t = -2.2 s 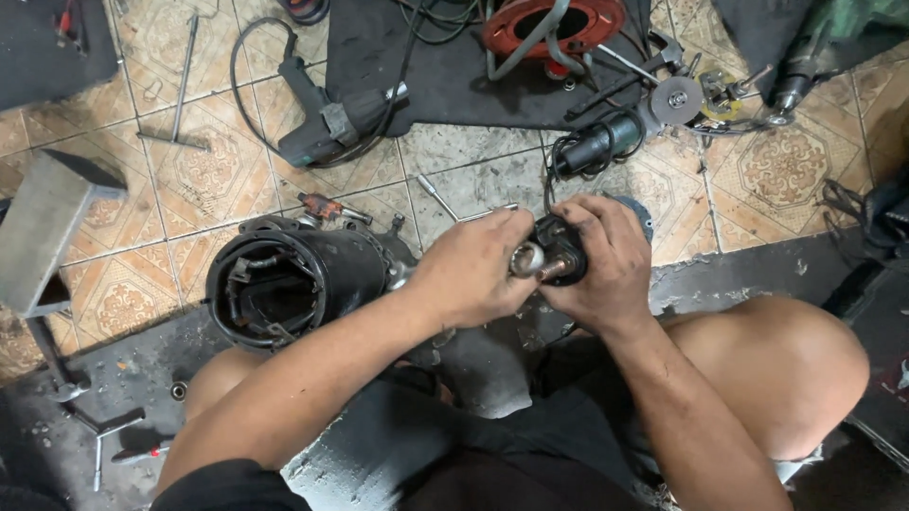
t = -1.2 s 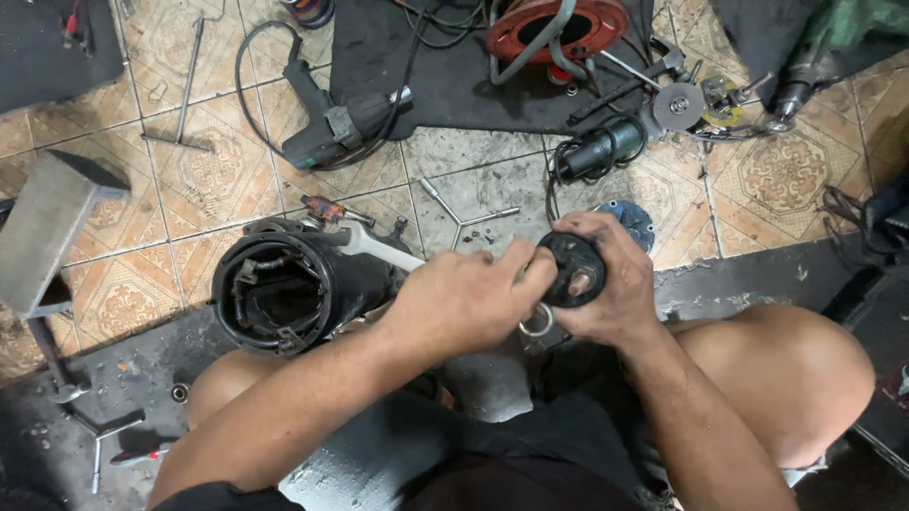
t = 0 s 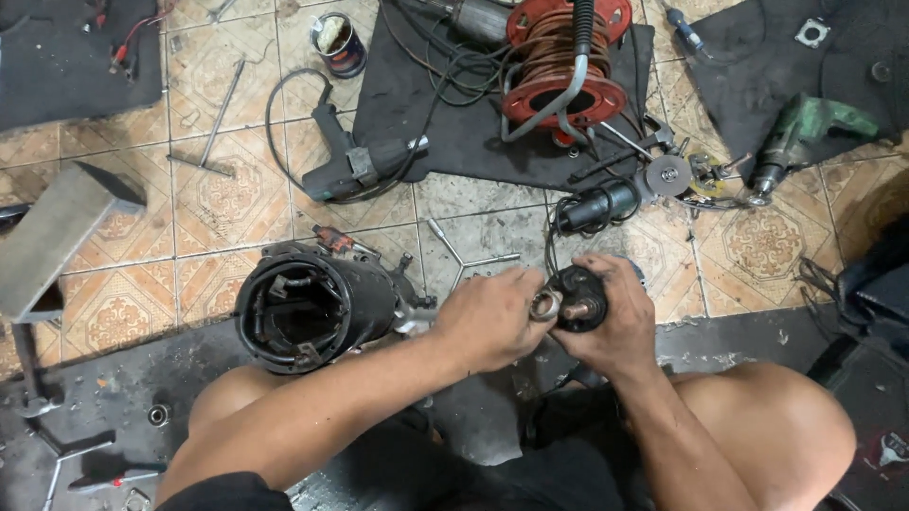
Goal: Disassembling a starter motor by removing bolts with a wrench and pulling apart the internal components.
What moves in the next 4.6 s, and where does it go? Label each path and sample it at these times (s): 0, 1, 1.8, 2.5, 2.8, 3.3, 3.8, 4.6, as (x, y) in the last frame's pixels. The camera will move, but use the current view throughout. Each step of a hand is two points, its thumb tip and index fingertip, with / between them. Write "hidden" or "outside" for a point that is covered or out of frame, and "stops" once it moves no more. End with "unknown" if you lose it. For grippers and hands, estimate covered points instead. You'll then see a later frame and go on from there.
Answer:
silver combination wrench: (476, 317) (492, 310) (459, 314) (458, 310) (462, 316) (459, 323) stops
black starter solenoid with copper studs: (577, 299) (563, 292) (560, 312) (559, 310) (558, 306) (558, 303) stops
left hand: (548, 304)/(528, 296) (539, 285)/(519, 298) (520, 318)/(538, 291) (526, 322)/(513, 300) (526, 317)/(519, 291) (540, 315)/(521, 292) (529, 327)/(513, 302) (523, 321)/(510, 297)
right hand: (547, 315)/(577, 265) (543, 294)/(564, 255) (524, 338)/(554, 282) (528, 333)/(555, 282) (527, 325)/(559, 280) (531, 315)/(557, 279) (527, 324)/(559, 272) (532, 322)/(556, 268)

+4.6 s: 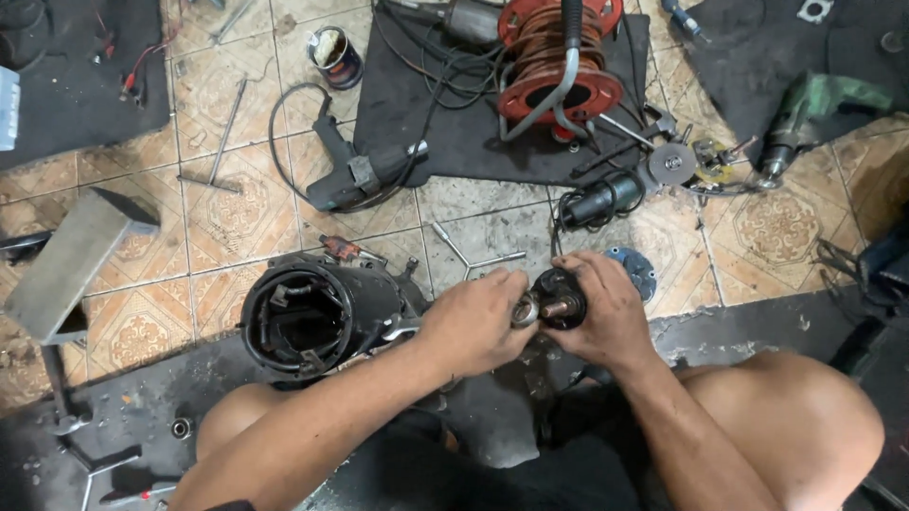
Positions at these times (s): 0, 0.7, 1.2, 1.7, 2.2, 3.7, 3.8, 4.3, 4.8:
silver combination wrench: (457, 321) (477, 331) (483, 329) (488, 342) (470, 312) (468, 317) (459, 302) (506, 327) (458, 409)
black starter solenoid with copper studs: (558, 298) (555, 301) (557, 298) (564, 295) (563, 301) (562, 293) (562, 295) (557, 292) (575, 279)
left hand: (526, 320)/(514, 296) (525, 288)/(512, 291) (532, 301)/(515, 283) (531, 278)/(518, 332) (537, 317)/(511, 302) (539, 299)/(520, 288) (521, 316)/(522, 286) (534, 289)/(523, 305) (481, 329)/(487, 353)
right hand: (539, 320)/(559, 266) (539, 322)/(555, 267) (539, 319)/(558, 259) (545, 298)/(572, 254) (550, 307)/(570, 262) (545, 314)/(567, 261) (544, 318)/(565, 264) (553, 309)/(563, 254) (540, 302)/(576, 254)

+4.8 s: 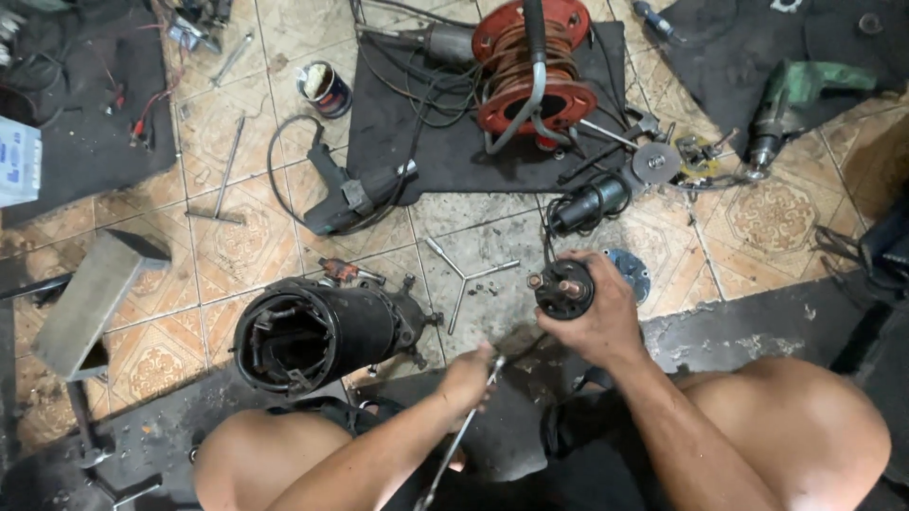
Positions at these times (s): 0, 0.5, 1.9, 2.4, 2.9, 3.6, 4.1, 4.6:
silver combination wrench: (464, 426) (479, 323) (462, 341) (458, 306) (496, 350) (461, 319) (459, 300) (526, 380)
black starter solenoid with copper studs: (564, 290) (571, 297) (552, 320) (551, 336) (563, 296) (563, 333) (548, 345) (560, 296)
left hand: (482, 344)/(491, 368) (511, 281)/(515, 314) (519, 334)/(511, 331) (514, 350)/(500, 340) (519, 289)/(531, 321) (523, 356)/(520, 333) (509, 367)/(505, 349) (508, 296)/(531, 317)
right hand: (532, 315)/(563, 264) (541, 323)/(570, 274) (540, 351)/(540, 285) (537, 369)/(541, 311) (546, 323)/(560, 262) (533, 363)/(551, 303) (528, 377)/(534, 318) (542, 319)/(560, 266)

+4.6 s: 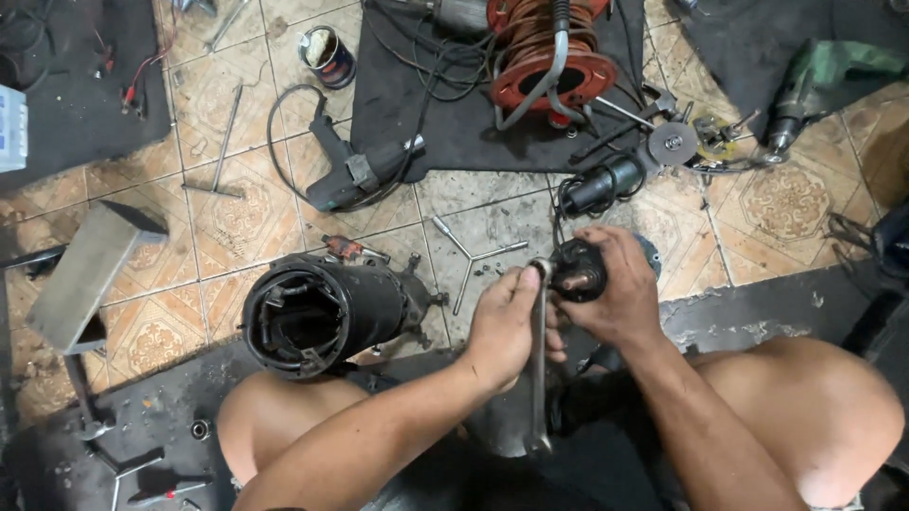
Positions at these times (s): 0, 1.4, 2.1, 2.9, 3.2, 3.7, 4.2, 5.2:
silver combination wrench: (540, 355) (557, 365) (473, 301) (485, 294) (470, 288) (481, 321) (468, 325) (446, 268)
black starter solenoid with copper studs: (577, 271) (572, 271) (569, 280) (564, 273) (574, 267) (574, 264) (540, 258) (546, 216)
left hand: (525, 269)/(547, 292) (517, 279)/(542, 290) (525, 297)/(527, 268) (534, 265)/(524, 259) (473, 229)/(478, 239) (481, 267)/(482, 278) (528, 293)/(515, 291) (455, 264)/(464, 253)
right hand: (557, 294)/(580, 240) (553, 290)/(575, 238) (550, 300)/(567, 247) (544, 294)/(571, 247) (548, 290)/(577, 240) (537, 274)/(580, 238) (533, 276)/(549, 244) (524, 254)/(547, 192)

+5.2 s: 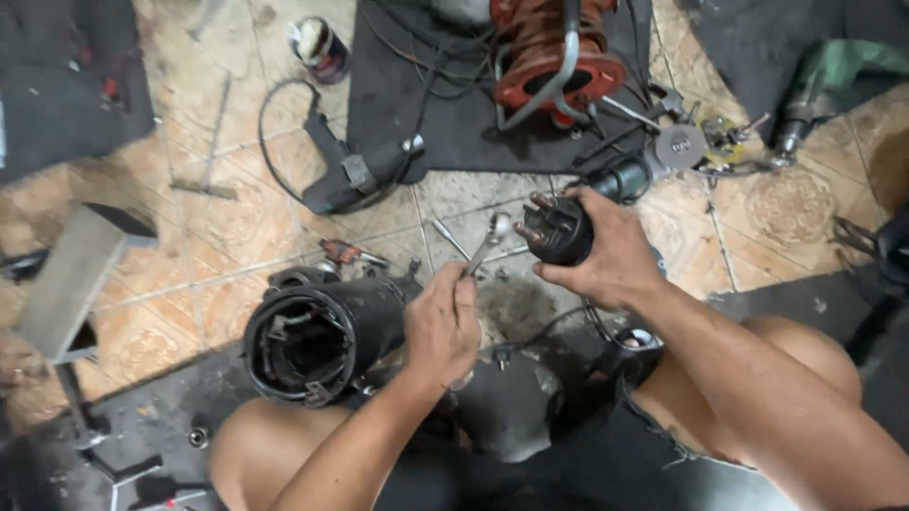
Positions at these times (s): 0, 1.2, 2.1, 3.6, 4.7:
silver combination wrench: (454, 287) (539, 332) (459, 294) (483, 302) (550, 302)
black starter solenoid with copper studs: (561, 231) (554, 215) (551, 242) (547, 210) (577, 192)
left hand: (465, 284)/(472, 269) (531, 300)/(536, 291) (510, 267)/(514, 269) (501, 252)/(510, 270) (539, 239)/(559, 257)
right hand: (537, 272)/(562, 205) (538, 245)/(555, 184) (547, 281)/(542, 216) (529, 241)/(546, 180) (547, 210)/(581, 155)

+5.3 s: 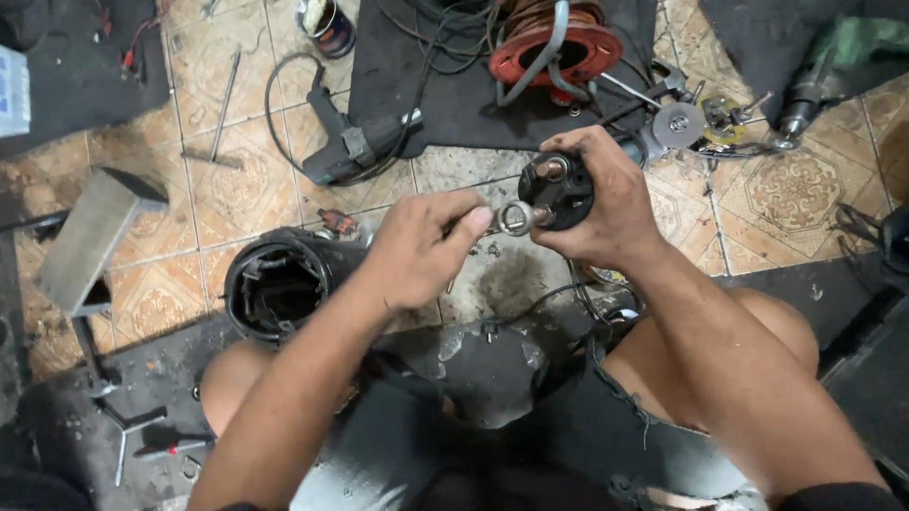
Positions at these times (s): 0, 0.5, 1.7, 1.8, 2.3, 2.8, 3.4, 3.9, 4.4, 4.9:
silver combination wrench: (426, 230) (481, 267) (539, 299) (586, 308) (465, 268) (481, 273) (470, 291) (465, 372) (456, 336) (455, 340)
black starter solenoid with copper studs: (558, 190) (557, 185) (550, 180) (546, 181) (543, 203) (537, 204) (523, 286) (510, 416) (521, 342) (520, 341)
left hand: (487, 215)/(480, 235) (516, 219)/(520, 231) (521, 229)/(539, 248) (527, 235)/(548, 237) (514, 247)/(510, 203) (514, 251)/(502, 219) (511, 283)/(495, 287) (507, 370)/(483, 377) (486, 338)/(490, 325) (488, 334)/(488, 330)
right hand: (528, 216)/(545, 153) (524, 211)/(554, 147) (514, 198)/(553, 140) (509, 187)/(548, 138) (518, 216)/(538, 157) (507, 233)/(525, 175) (501, 328)/(536, 287) (491, 423)/(491, 392) (493, 371)/(525, 333) (498, 369)/(528, 321)

